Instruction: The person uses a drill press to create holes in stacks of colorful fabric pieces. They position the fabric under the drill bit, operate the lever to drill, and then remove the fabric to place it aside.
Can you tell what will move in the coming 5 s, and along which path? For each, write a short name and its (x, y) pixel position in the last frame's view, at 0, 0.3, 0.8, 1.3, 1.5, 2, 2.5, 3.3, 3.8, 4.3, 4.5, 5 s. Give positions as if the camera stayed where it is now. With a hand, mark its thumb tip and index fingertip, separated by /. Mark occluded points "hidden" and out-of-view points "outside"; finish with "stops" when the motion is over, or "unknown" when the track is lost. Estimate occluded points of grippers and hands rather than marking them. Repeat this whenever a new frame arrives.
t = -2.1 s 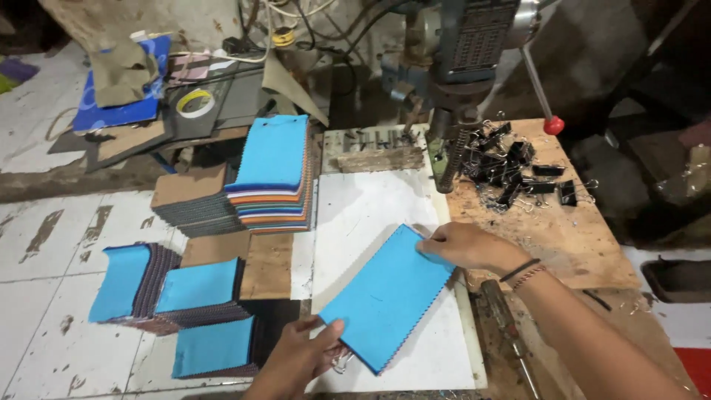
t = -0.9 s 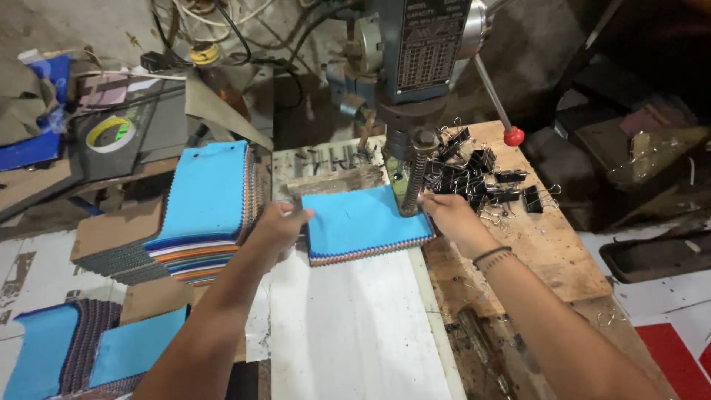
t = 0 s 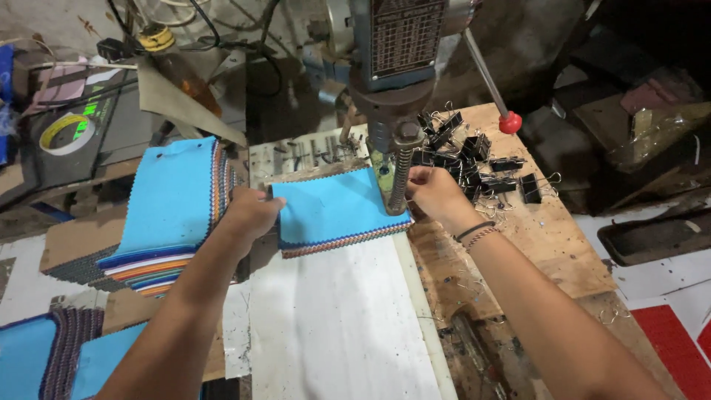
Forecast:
drill press feed lever with red knobs: (481, 61) (481, 61) (481, 61) (481, 61) (481, 61) (481, 61) (481, 61) (481, 61) (481, 61) outside outside (493, 24)
left hand: (281, 200)/(260, 198) (280, 198)/(259, 197) (281, 196)/(254, 185) (300, 283)/(271, 240) (286, 281)/(279, 237) (292, 260)/(289, 232) (298, 257)/(292, 224) (293, 265)/(292, 228) (296, 278)/(279, 267) (380, 245)/(361, 202) (381, 243)/(364, 198) (390, 244)/(369, 197)
right hand: (391, 182)/(393, 185) (395, 183)/(400, 182) (404, 192)/(405, 187) (409, 227)/(413, 213) (402, 234)/(410, 212) (398, 238)/(414, 210) (392, 232)/(407, 206) (398, 233)/(408, 208) (432, 214)/(434, 186) outside outside (569, 68)/(570, 114)

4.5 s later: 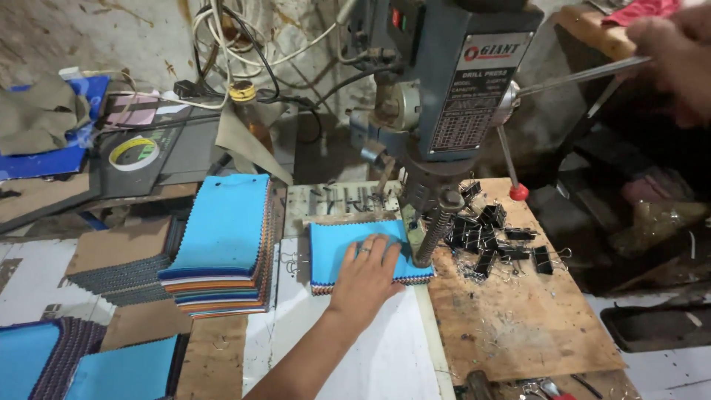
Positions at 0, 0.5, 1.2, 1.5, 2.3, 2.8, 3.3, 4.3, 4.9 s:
clipped stack of fabric swatches with blue top: (367, 254) (364, 255) (364, 254) (364, 254) (369, 252) (359, 232) (359, 232) (365, 251) (364, 250)
drill press feed lever with red knobs: (520, 94) (519, 118) (513, 106) (511, 104) (510, 99) (495, 92) (573, 68) (516, 96) (519, 97)
left hand: (403, 287)/(394, 244) (411, 289)/(397, 243) (410, 288)/(400, 241) (411, 287)/(400, 242) (415, 273)/(400, 234) (542, 145)/(574, 73) (514, 128)/(567, 60) (393, 246)/(388, 238) (392, 253)/(393, 233)
right hand: (632, 21)/(623, 61) (584, 161)/(583, 196) (507, 181)/(515, 196) (501, 180)/(510, 190) (489, 174)/(499, 180) (502, 173)/(503, 173) (592, 93)/(602, 122) (570, 79)/(575, 112) (555, 94)/(587, 121)

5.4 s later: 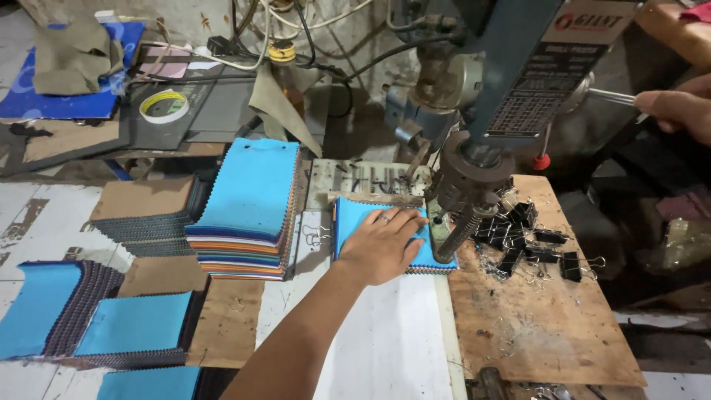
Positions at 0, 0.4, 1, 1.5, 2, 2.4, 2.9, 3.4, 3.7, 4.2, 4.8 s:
drill press feed lever with red knobs: (592, 93) (589, 95) (588, 98) (588, 99) (593, 99) (586, 99) (588, 101) (589, 102) stops
right hand: (631, 95)/(649, 109) (632, 99)/(657, 141) (634, 102)/(654, 155) (634, 102)/(652, 156) (641, 103)/(649, 156) (636, 107)/(639, 155) (630, 113)/(640, 150) (628, 116)/(638, 157) (623, 120)/(634, 163) (622, 122)/(630, 167) (615, 127)/(627, 170)

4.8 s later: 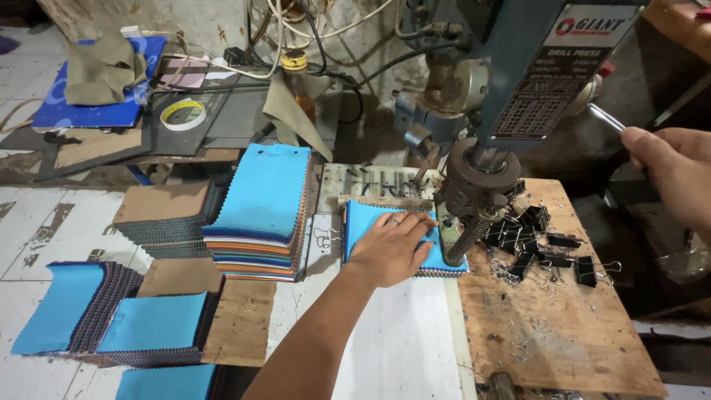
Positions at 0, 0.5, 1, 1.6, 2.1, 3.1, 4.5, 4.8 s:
drill press feed lever with red knobs: (595, 109) (595, 109) (594, 112) (593, 112) (591, 113) (589, 118) stops
right hand: (626, 129)/(639, 172) (624, 129)/(642, 175) (625, 130)/(641, 182) (622, 132)/(630, 182) (621, 134)/(624, 184) (612, 142)/(609, 185) (593, 157)/(602, 189) (589, 156)/(602, 194)

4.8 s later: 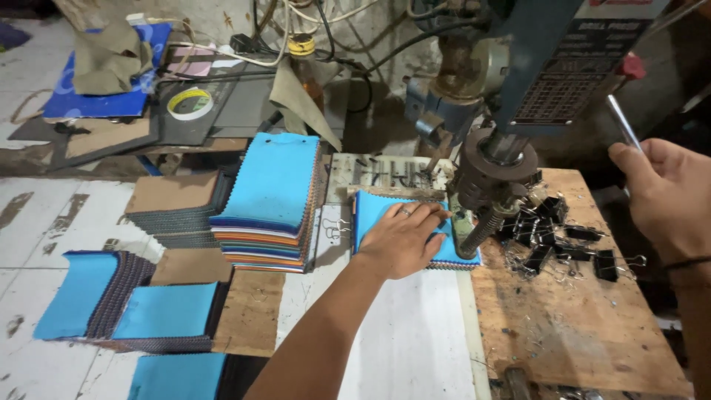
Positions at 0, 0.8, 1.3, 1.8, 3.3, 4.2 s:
clipped stack of fabric swatches with blue top: (414, 230) (413, 230) (414, 231) (413, 230) (415, 231) (447, 228)
drill press feed lever with red knobs: (613, 103) (613, 104) (613, 107) (613, 105) (610, 108) (617, 65)
left hand: (442, 236)/(445, 215) (442, 236)/(444, 216) (443, 235)/(445, 216) (444, 235)/(446, 217) (444, 236)/(446, 216) (611, 140)/(644, 93)
right hand: (616, 143)/(629, 183) (612, 142)/(618, 178) (612, 142)/(616, 176) (611, 142)/(616, 175) (602, 154)/(614, 184) (603, 150)/(616, 184)

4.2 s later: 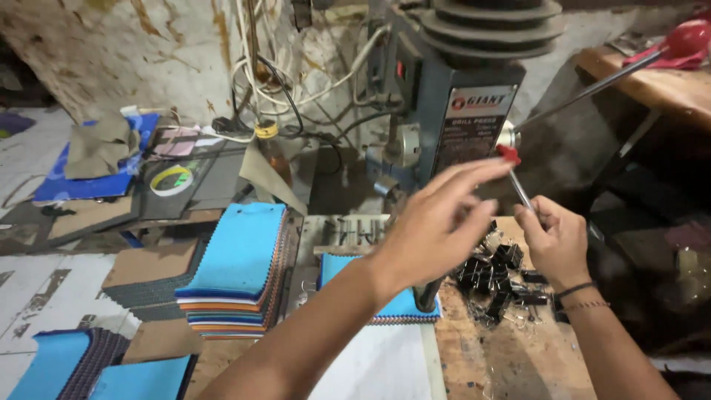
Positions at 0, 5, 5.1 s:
drill press feed lever with red knobs: (514, 139) (516, 199) (521, 188)
left hand: (490, 209)/(510, 171) (396, 275)/(402, 260) (398, 278)/(404, 261)
right hand: (519, 207)/(536, 235) (515, 192)/(528, 207) (528, 226)/(536, 239)

